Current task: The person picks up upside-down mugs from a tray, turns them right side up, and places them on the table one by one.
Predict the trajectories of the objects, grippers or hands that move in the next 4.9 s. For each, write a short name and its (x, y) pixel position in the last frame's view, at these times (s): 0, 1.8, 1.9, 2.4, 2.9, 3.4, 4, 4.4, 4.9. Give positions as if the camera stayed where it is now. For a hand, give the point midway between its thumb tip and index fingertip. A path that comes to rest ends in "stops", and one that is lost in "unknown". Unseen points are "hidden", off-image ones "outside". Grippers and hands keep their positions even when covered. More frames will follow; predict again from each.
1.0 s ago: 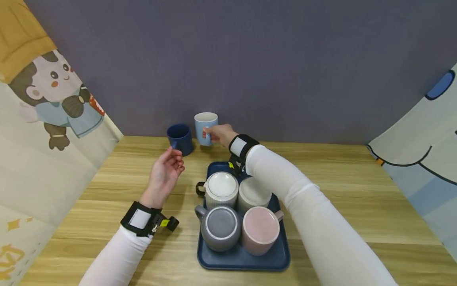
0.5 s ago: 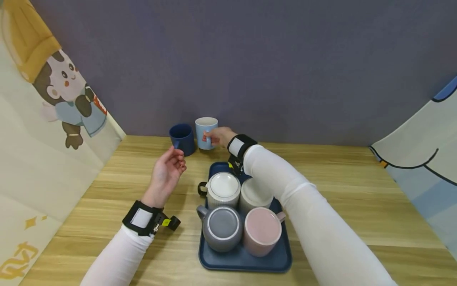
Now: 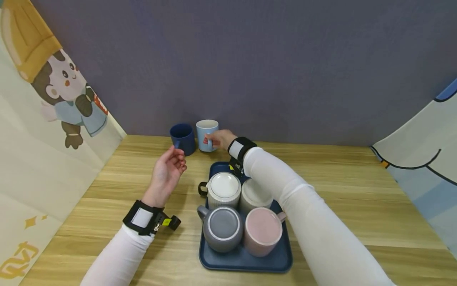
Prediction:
left hand: (176, 149) (181, 145) (181, 145) (181, 144) (185, 141) (187, 144) (186, 148) (188, 147) (191, 148)
right hand: (205, 136) (206, 143) (206, 143) (205, 143) (207, 139) (218, 125) (227, 120) (242, 119) (252, 125)

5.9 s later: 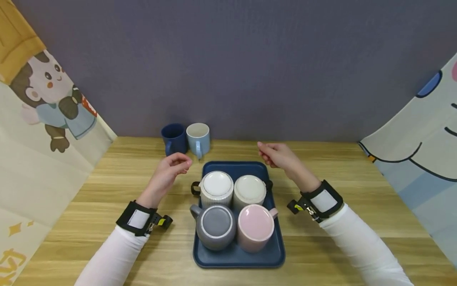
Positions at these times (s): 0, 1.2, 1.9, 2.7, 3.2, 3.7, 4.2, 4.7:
white ribbed mug with black rim and handle: (217, 190) (217, 190) (217, 190) (217, 190) (217, 190) (216, 189) (213, 185) (212, 178)
left hand: (190, 161) (202, 182) (201, 187) (200, 190) (200, 190) (200, 189) (196, 185) (195, 178)
right hand: (262, 150) (280, 176) (282, 183) (282, 188) stops

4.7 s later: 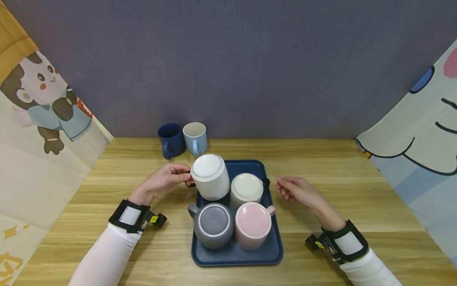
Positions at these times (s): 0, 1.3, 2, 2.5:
white ribbed mug with black rim and handle: (210, 176) (214, 138) (218, 124) (225, 117)
left hand: (193, 178) (195, 146) (198, 136) (204, 131)
right hand: (280, 185) (273, 167) (254, 156) (241, 151)

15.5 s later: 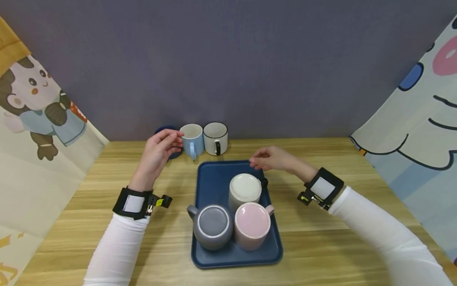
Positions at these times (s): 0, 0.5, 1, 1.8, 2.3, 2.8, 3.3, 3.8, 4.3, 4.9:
cream mug with black handle: (245, 191) (245, 191) (245, 191) (245, 191) (245, 190) (246, 190) (244, 181) (242, 156) (238, 146) (240, 134)
left hand: (179, 133) (185, 137) (186, 138) (185, 139) (184, 139) (185, 139) (185, 139) (191, 131) (197, 131) (208, 138)
right hand: (253, 160) (262, 179) (263, 183) (265, 186) (266, 187) (266, 187) (266, 176) (266, 154) (263, 148) (261, 143)

